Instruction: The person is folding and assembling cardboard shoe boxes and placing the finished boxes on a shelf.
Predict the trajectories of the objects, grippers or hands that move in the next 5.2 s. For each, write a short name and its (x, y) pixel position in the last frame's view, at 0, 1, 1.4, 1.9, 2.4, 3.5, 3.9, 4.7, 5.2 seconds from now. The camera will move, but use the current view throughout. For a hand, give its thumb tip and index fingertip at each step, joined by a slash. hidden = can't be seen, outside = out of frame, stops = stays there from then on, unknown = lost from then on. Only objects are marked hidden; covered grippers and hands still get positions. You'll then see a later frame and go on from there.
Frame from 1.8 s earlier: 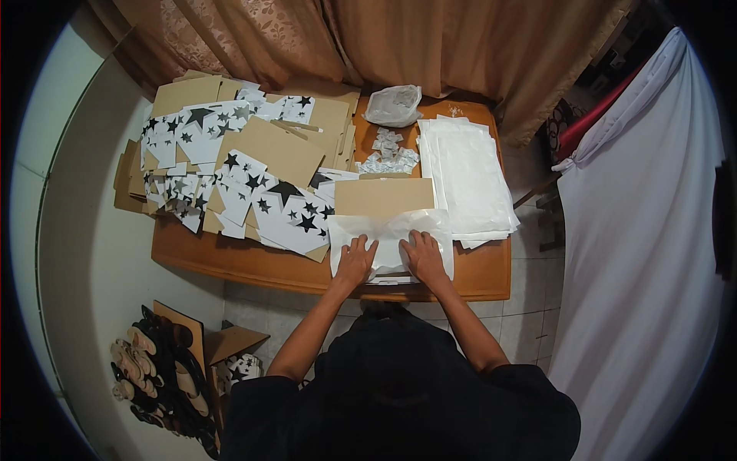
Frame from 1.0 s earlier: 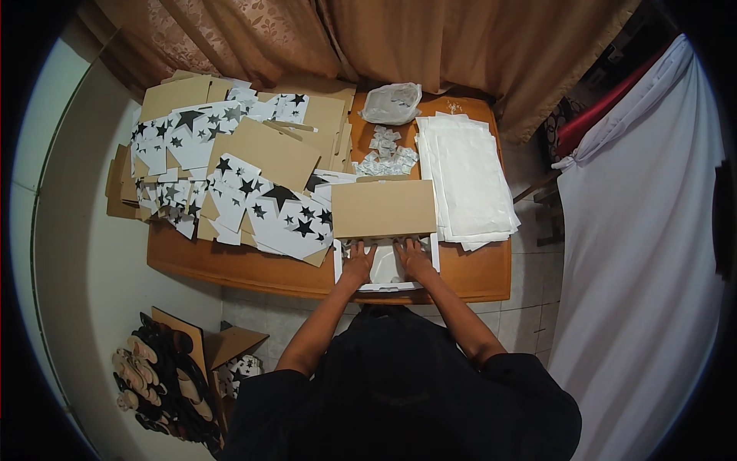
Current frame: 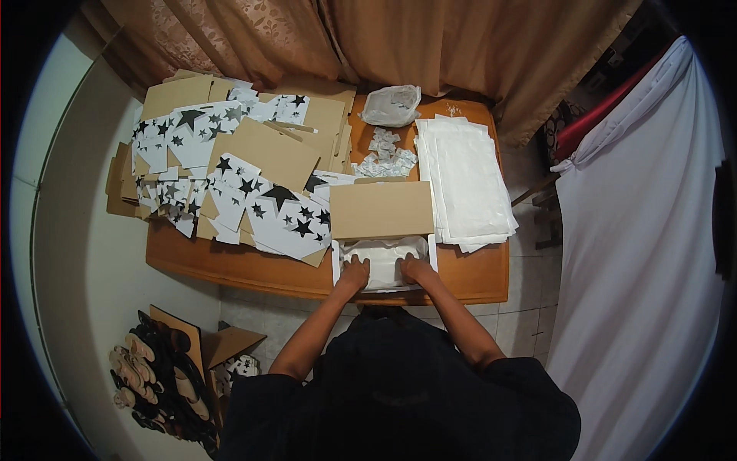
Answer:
small silica gel packet: hidden hidden hidden hidden hidden (381, 206) (379, 253) (377, 263) (377, 263)
left hand: (367, 276)/(363, 264) (371, 274)/(364, 267) (374, 272)/(368, 266) (356, 243)/(357, 238) (369, 168)/(366, 169) (379, 204)/(376, 204) (375, 254)/(372, 252) (329, 228)/(318, 216) (338, 215)/(319, 197)
right hand: (403, 270)/(404, 265) (403, 268)/(408, 256) (392, 266)/(397, 255) (406, 228)/(411, 219) (396, 173)/(398, 167) (384, 205)/(385, 197) (383, 256)/(382, 247) (415, 223)/(422, 208) (419, 206)/(431, 192)

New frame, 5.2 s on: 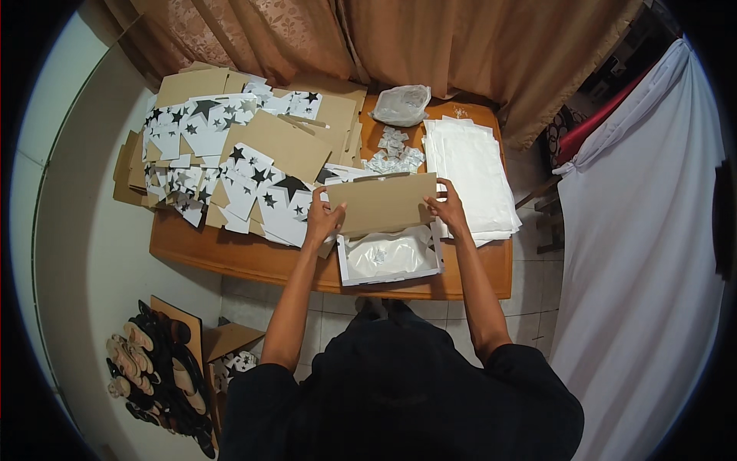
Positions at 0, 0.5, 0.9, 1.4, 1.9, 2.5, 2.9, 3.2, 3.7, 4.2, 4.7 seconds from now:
star-patterned shoe box: (387, 237) (392, 252) stops
left hand: (345, 207)/(326, 189) (361, 265)/(351, 256) (373, 283)/(377, 267) (375, 281)/(379, 269) (372, 279)/(378, 268) (371, 283)/(380, 269) (378, 284)/(382, 273) (382, 286)/(384, 278) (387, 281)/(385, 277) stops
right hand: (424, 199)/(435, 186) (423, 240)/(434, 235) (403, 278)/(403, 260) (403, 278)/(399, 267) (402, 284)/(398, 276) (405, 282)/(398, 273) (404, 286)/(397, 278) (401, 287)/(397, 278) (402, 289)/(398, 275) (404, 284)/(398, 274) (403, 281)/(398, 275)

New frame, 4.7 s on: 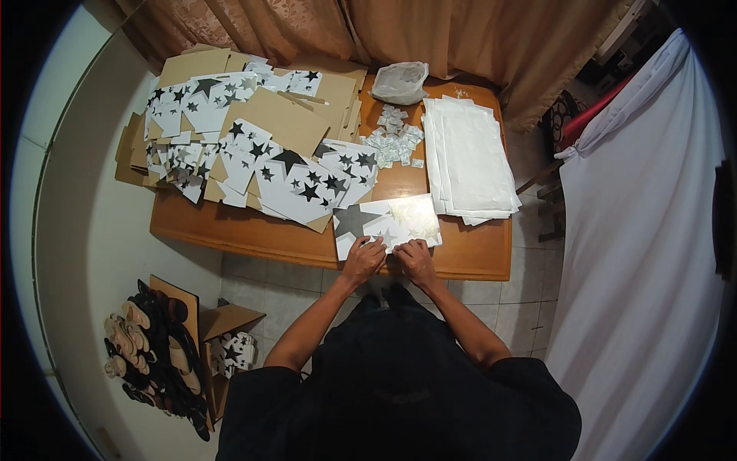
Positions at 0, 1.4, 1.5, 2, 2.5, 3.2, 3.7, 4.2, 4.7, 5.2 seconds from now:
star-patterned shoe box: (387, 226) (386, 231) (384, 236) (356, 306) outside outside hidden hidden hidden hidden
left hand: (384, 258)/(384, 251) (435, 268)/(409, 261) (428, 272)/(400, 269) (371, 330)/(339, 336) outside outside unknown
right hand: (400, 258)/(395, 252) (428, 222)/(419, 200) (427, 230)/(416, 205) (390, 284)/(368, 252) (330, 455)/(292, 452) outside unknown

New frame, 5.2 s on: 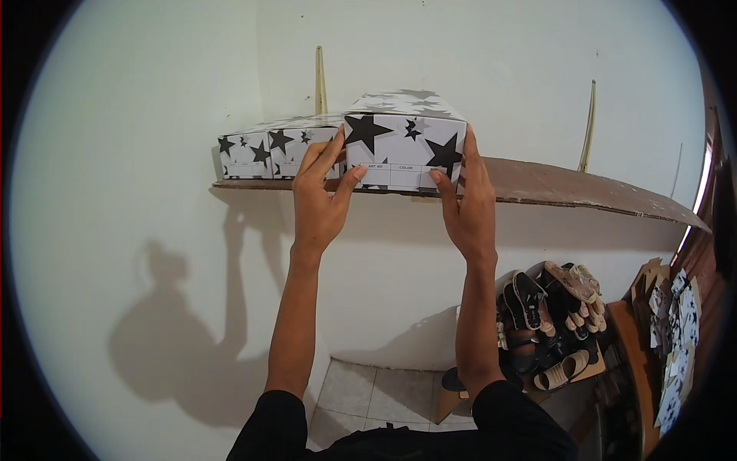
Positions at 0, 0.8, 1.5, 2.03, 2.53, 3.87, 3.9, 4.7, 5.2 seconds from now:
left hand: (365, 165)/(347, 126) (370, 176)/(354, 142) (403, 204)/(381, 169) (402, 210)/(386, 174) (409, 340)/(409, 330) (646, 405)/(648, 400) (648, 402)/(649, 397) (668, 363)/(668, 361) (665, 366)/(664, 364)
right hand: (435, 170)/(472, 126) (425, 176)/(456, 139) (413, 196)/(426, 175) (414, 205)/(427, 176) (459, 346)/(480, 324) unknown

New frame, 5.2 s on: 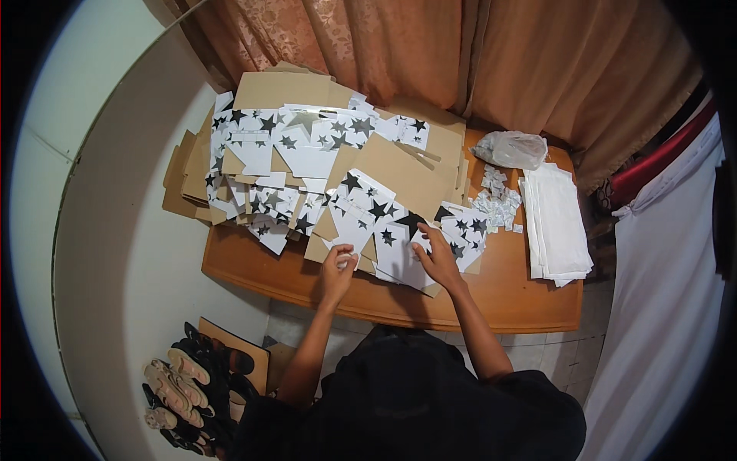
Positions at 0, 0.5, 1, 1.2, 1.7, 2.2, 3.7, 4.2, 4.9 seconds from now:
star-patterned shoe box: (388, 213) (385, 212) (388, 211) (387, 208) (414, 221) (456, 249) (515, 291) (504, 275) (506, 276)
left hand: (356, 257)/(352, 249) (361, 246)/(352, 227) (357, 239)/(344, 220) (340, 225)/(325, 211) (382, 246)/(375, 227) (423, 249)/(417, 253) (489, 266)/(488, 246) (489, 272)/(484, 242) (486, 273)/(483, 246)
right hand: (414, 246)/(421, 228) (409, 230)/(415, 212) (414, 222)/(414, 213) (422, 215)/(421, 206) (470, 208)/(470, 198) (478, 277)/(511, 243) (552, 281)/(547, 284) (533, 265)/(531, 265) (500, 278)/(525, 248)

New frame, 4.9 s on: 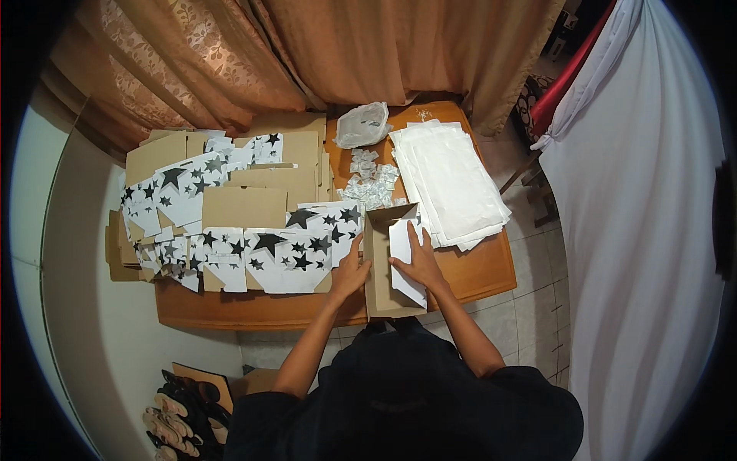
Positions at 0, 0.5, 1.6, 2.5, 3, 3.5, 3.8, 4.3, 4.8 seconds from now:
left hand: (369, 263)/(360, 236) (381, 264)/(373, 240) (395, 272)/(377, 236) (395, 270)/(384, 239) (396, 268)/(391, 241) (398, 269)/(392, 241) (398, 279)/(411, 269) (398, 281)/(404, 276) (398, 280)/(403, 275)
right hand: (389, 263)/(411, 222) (393, 261)/(407, 226) (395, 291)/(407, 240) (405, 280)/(408, 227) (409, 291)/(415, 263) (413, 295)/(412, 289) (418, 284)/(416, 279) (417, 283)/(421, 279) (417, 284)/(424, 279)

